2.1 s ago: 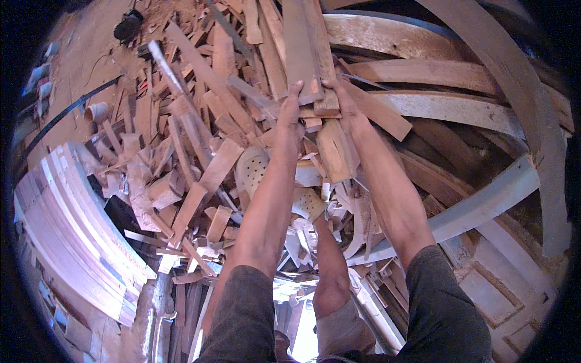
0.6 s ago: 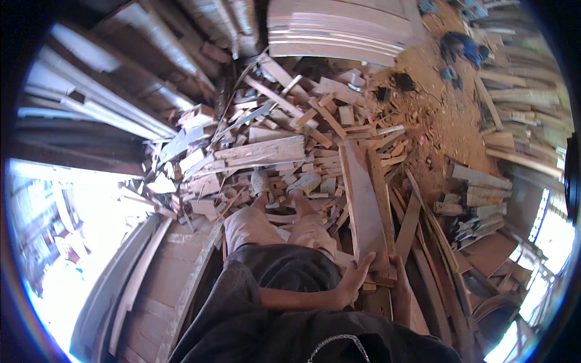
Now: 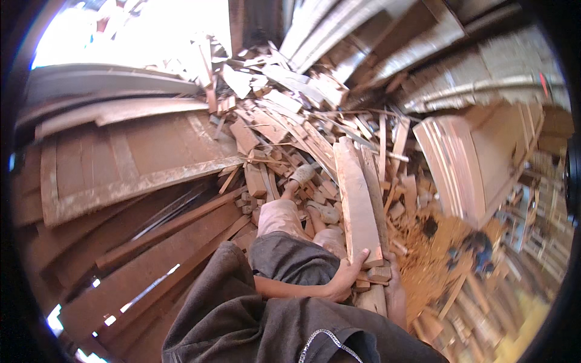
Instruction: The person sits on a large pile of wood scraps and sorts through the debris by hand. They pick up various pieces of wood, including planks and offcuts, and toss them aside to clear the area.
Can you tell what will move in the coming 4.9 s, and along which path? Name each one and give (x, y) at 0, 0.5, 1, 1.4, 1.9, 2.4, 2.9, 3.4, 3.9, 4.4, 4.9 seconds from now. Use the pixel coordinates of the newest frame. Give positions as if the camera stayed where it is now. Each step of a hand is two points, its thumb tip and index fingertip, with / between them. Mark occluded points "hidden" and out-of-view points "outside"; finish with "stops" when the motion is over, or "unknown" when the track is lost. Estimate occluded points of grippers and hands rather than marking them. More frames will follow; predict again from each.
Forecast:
bundle of wide wooden planks: (361, 213) (261, 151) (157, 84) hidden hidden hidden hidden hidden hidden hidden hidden
left hand: (366, 250)/(369, 257) (257, 190)/(274, 186) (141, 121)/(157, 123) (264, 237)/(260, 236) (229, 151)/(233, 149) (331, 186)/(326, 179) (377, 197)/(373, 189) (401, 227)/(399, 220) (379, 222)/(375, 215) (364, 246)/(362, 239) (330, 252)/(327, 243)
right hand: (389, 250)/(375, 250) (283, 178)/(274, 182) (193, 62)/(206, 64) (392, 232)/(398, 236) (361, 249)/(358, 249) (342, 285)/(336, 283) (311, 278)/(305, 274) (304, 275)/(296, 270) (292, 268)/(283, 262) (298, 269)/(291, 267) (313, 271)/(305, 275)

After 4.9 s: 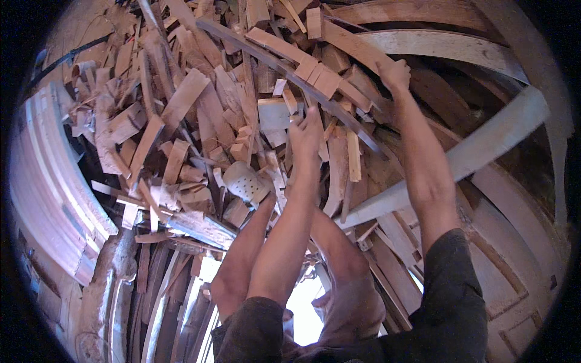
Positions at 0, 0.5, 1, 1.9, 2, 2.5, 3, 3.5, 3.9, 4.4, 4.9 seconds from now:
bundle of long wood strips with a notched board: (307, 73) (306, 78) (297, 84) (249, 140) (255, 144) (352, 107) (306, 52) (189, 0) outside (241, 5) (238, 7)
left hand: (316, 111)/(307, 120) (316, 78)/(304, 85) (299, 89)/(290, 88) (250, 144)/(241, 141) (256, 149)/(249, 146) (335, 135)/(324, 121) (304, 85)/(309, 89) (209, 16)/(211, 36) outside/(218, 10) outside/(231, 0) outside/(236, 5)
right hand: (380, 63)/(399, 65) (371, 71)/(374, 73) (358, 66)/(375, 63) (342, 79)/(357, 69) (341, 79)/(354, 69) (350, 146)/(331, 139) (315, 102)/(308, 94) (202, 25)/(224, 29) outside outside outside

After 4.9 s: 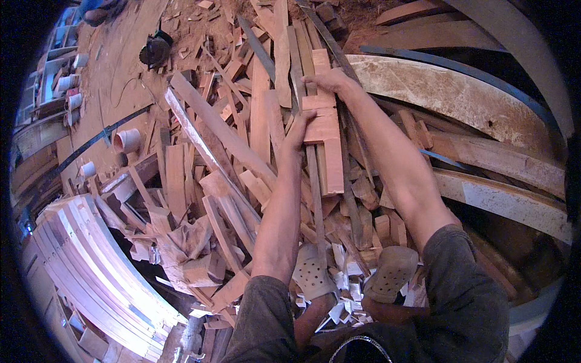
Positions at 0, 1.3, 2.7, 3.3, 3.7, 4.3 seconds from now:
bundle of long wood strips with a notched board: (322, 120) (338, 119) (387, 328) hidden hidden hidden
left hand: (312, 111)/(317, 113) (315, 105)/(320, 110) outside/(347, 294) unknown
right hand: (305, 81)/(330, 78) (315, 78)/(330, 76) (367, 253)/(360, 189) unknown

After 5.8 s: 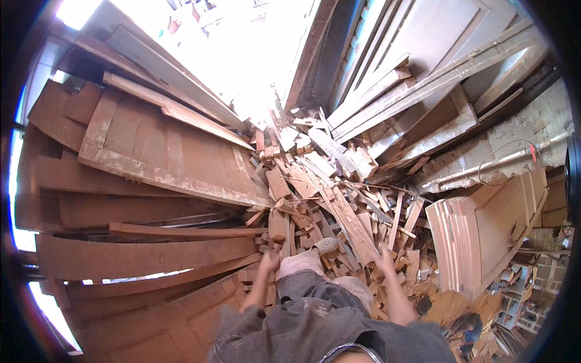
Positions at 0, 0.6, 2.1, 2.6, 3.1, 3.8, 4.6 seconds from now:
left hand: (274, 252)/(268, 251) (296, 187)/(295, 186) (383, 307)/(382, 301) (386, 240)/(379, 236) (393, 294)/(390, 287) (389, 310)/(387, 303) (367, 303)/(366, 299)
right hand: (369, 251)/(375, 246) (360, 284)/(363, 281) outside/(316, 361) (283, 313)/(276, 309) (290, 306)/(283, 302) (306, 348)/(302, 344) (252, 324)/(245, 317)

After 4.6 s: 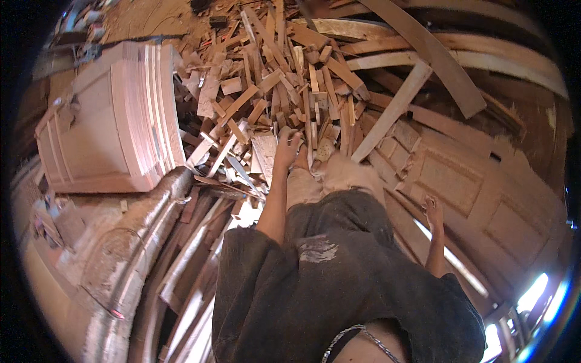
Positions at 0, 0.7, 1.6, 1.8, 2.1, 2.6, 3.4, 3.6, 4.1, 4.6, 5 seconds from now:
short blue-painted plank: hidden hidden (283, 133) (283, 133) (283, 133) (283, 133) (283, 133) (285, 131) (280, 128) (296, 138) (294, 135)
left hand: (294, 136)/(292, 133) (276, 199)/(274, 197) (272, 195)/(267, 189) (270, 191)/(268, 186) (250, 184)/(247, 176) (283, 188)/(280, 184) (296, 147)/(288, 148) (288, 146)/(278, 147) (288, 134)/(275, 134) (303, 142)/(293, 134) (308, 133)/(298, 124)
right hand: (423, 193)/(423, 192) (352, 166)/(353, 165) (345, 172)/(346, 173) (342, 169)/(343, 170) (334, 205)/(337, 207) (327, 180)/(329, 180) (330, 136)/(338, 139) (325, 137)/(335, 138) (303, 147)/(307, 146) (302, 163)/(310, 150) (293, 151)/(306, 137)

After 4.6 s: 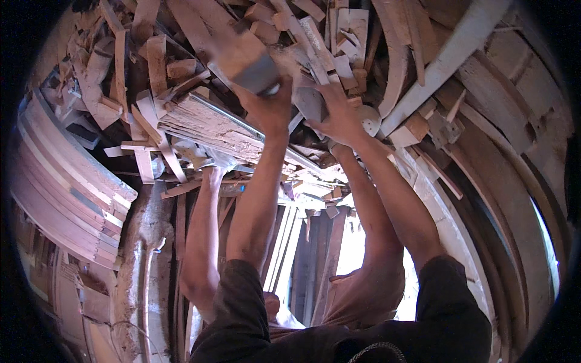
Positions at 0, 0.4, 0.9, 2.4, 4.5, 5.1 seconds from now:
short blue-painted plank: (259, 71) (157, 102) (405, 214) hidden hidden hidden
thick wooden block: hidden (455, 108) (455, 108) (433, 89) (435, 146) (432, 161)
left hand: (287, 71)/(248, 63) (178, 58)/(123, 50) (394, 266)/(381, 228) (438, 92)/(408, 80) (373, 178)/(363, 150) (304, 270)/(286, 251)
right hand: (310, 120)/(318, 82) (241, 131)/(262, 59) (401, 235)/(420, 213) (448, 125)/(453, 128) (381, 207)/(391, 203) (406, 133)/(417, 124)

